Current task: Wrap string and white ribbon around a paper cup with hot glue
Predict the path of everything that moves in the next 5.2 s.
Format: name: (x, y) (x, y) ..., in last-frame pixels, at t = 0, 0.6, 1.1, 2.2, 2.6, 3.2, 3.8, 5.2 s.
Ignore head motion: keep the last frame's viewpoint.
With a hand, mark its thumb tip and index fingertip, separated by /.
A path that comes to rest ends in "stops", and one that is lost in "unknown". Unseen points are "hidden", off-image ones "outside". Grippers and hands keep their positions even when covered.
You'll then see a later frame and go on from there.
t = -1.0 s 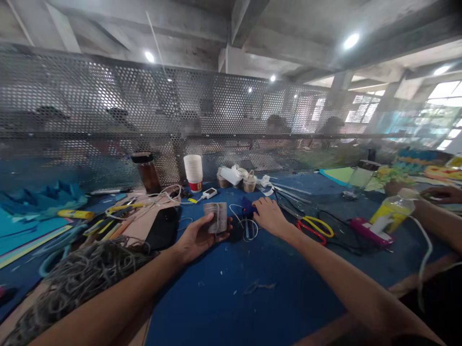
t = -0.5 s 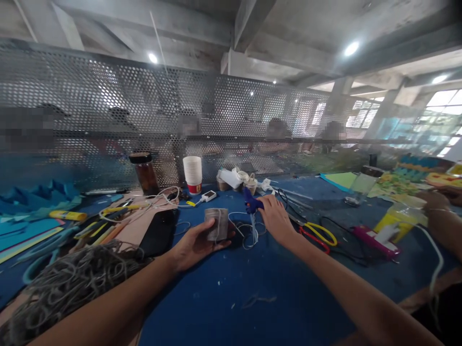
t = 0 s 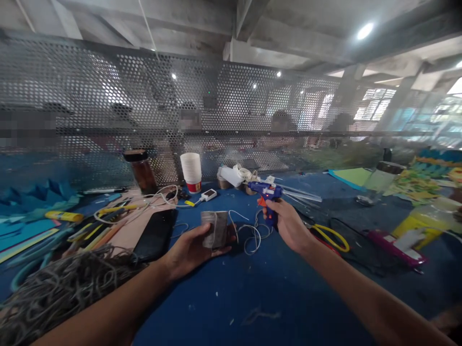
blue hot glue gun: (266, 193) (257, 212) (248, 228) (245, 235) (246, 235) (247, 234) (246, 233) (249, 231)
right hand: (266, 200)/(261, 201) (248, 220)/(257, 238) (244, 237)/(248, 238) (248, 243)/(247, 241) (248, 243)/(249, 242) (250, 239)/(251, 240) (251, 240)/(251, 241) (252, 237)/(253, 237)

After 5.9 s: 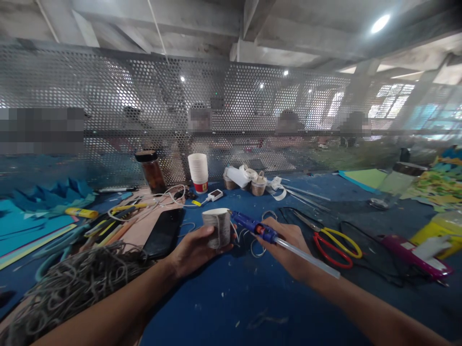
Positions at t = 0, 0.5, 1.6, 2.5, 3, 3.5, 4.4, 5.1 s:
blue hot glue gun: (256, 228) (259, 208) (250, 216) stops
left hand: (213, 228)/(229, 223) (214, 228)/(229, 223) (221, 234)/(231, 220) (222, 234)/(233, 221) (222, 237)/(234, 223) (223, 240)/(235, 226) (222, 234)/(235, 225) (222, 232)/(233, 224)
right hand: (258, 234)/(262, 238) (264, 218)/(263, 206) (233, 231)/(234, 231) (240, 218)/(242, 222) (240, 220)/(242, 223) (241, 222)/(241, 224) (244, 223)/(239, 223) (314, 230)/(310, 230)

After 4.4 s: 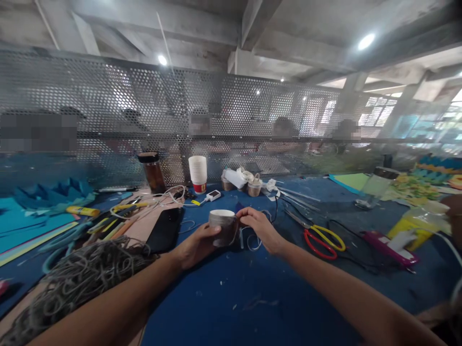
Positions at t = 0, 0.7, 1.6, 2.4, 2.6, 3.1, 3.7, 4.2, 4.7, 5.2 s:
string-wrapped paper cup: (222, 227) (221, 228) (219, 237) (214, 228) (211, 219) (214, 222) (218, 227) (219, 229) (218, 230) (228, 243)
red and yellow scissors: (315, 235) hidden (325, 254) (248, 249) (247, 256) (245, 247) (246, 244) (247, 247) (282, 238) (300, 257)
left hand: (221, 228)/(233, 220) (221, 226)/(230, 220) (223, 239)/(229, 226) (211, 227)/(218, 215) (209, 223)/(214, 208) (211, 225)/(216, 212) (217, 230)/(222, 214) (216, 232)/(222, 215) (212, 233)/(225, 216) (220, 256)/(235, 234)
right hand: (241, 218)/(236, 219) (303, 225)/(300, 226) (331, 260)/(329, 252) (245, 266)/(239, 252) (245, 268)/(241, 255) (251, 263)/(247, 248) (251, 255)/(250, 245) (251, 258)/(249, 251) (284, 244)/(284, 234) (290, 249)/(287, 242)

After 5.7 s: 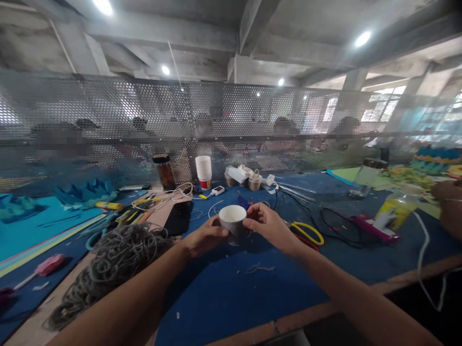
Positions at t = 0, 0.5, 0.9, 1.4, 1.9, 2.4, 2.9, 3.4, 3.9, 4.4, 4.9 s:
string-wrapped paper cup: (233, 223) (234, 224) (232, 220) (228, 220) (222, 230) (222, 233) stops
red and yellow scissors: (300, 232) (300, 232) (300, 232) (297, 233) (306, 237) (313, 227) (320, 232) stops
white printed ribbon: (271, 184) (271, 184) (271, 184) (271, 184) (271, 184) (271, 184) (271, 184) (271, 180) (271, 176) (274, 188) (272, 196)
left hand: (229, 234)/(239, 217) (231, 236)/(241, 217) (233, 231)/(237, 211) (233, 227)/(229, 211) (227, 239)/(218, 221) (229, 242)/(219, 222) (228, 247)/(220, 219) (227, 251)/(221, 218) (228, 247)/(215, 211) (204, 222)/(200, 203) (273, 205)/(267, 177)
right hand: (242, 220)/(248, 215) (246, 221)/(249, 217) (266, 218)/(265, 216) (297, 234)/(296, 227) (306, 240)/(306, 230) (311, 225)/(311, 223) (268, 180)/(269, 174) unknown

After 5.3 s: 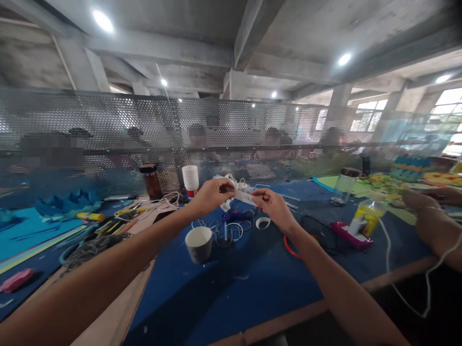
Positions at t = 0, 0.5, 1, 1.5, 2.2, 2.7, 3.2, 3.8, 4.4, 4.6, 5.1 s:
white printed ribbon: (244, 196) (232, 188) (209, 201) (211, 202) (203, 202) (193, 219) (190, 251) (193, 251) (194, 249) stops
left hand: (236, 194)/(236, 192) (204, 173)/(206, 174) (189, 193)/(191, 186) (217, 215)/(218, 207) (202, 197)/(205, 187) (186, 218)/(183, 221) (186, 262)/(190, 250) (187, 252)/(186, 256) (189, 250)/(186, 252) (189, 247)/(186, 250) (192, 246)/(191, 246)
right hand: (252, 198)/(251, 195) (253, 198)/(252, 195) (233, 205)/(232, 201) (214, 191)/(218, 183) (210, 202)/(208, 193) (209, 216)/(206, 213) (203, 248)/(200, 247) (205, 248)/(207, 241) (207, 248)/(206, 241) (207, 247)/(207, 242) (206, 246)/(210, 243)

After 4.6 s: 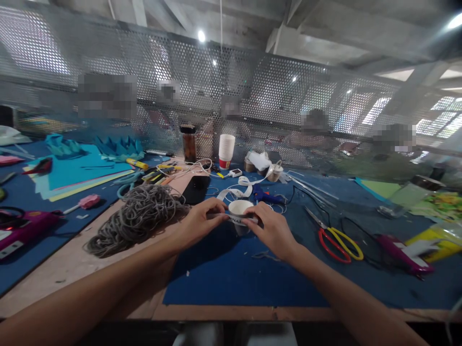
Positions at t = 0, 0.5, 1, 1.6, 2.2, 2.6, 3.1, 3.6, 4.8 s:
white printed ribbon: (235, 219) (238, 219) (240, 221) (242, 221) (242, 223) (242, 226) (241, 223) (243, 219) (241, 187)
left hand: (228, 216)/(224, 217) (231, 215)/(229, 215) (233, 216)/(228, 218) (235, 217)/(236, 193) (236, 218)/(236, 194) (234, 222)/(237, 199) (238, 224)/(238, 199) (241, 221)/(236, 199) (242, 234)/(238, 203)
right hand: (244, 220)/(244, 215) (244, 219)/(248, 217) (243, 222)/(250, 220) (246, 222)/(251, 219) (247, 220)/(249, 200) (247, 224)/(249, 198) (246, 218)/(251, 204) (247, 213)/(252, 209) (260, 176)/(262, 172)

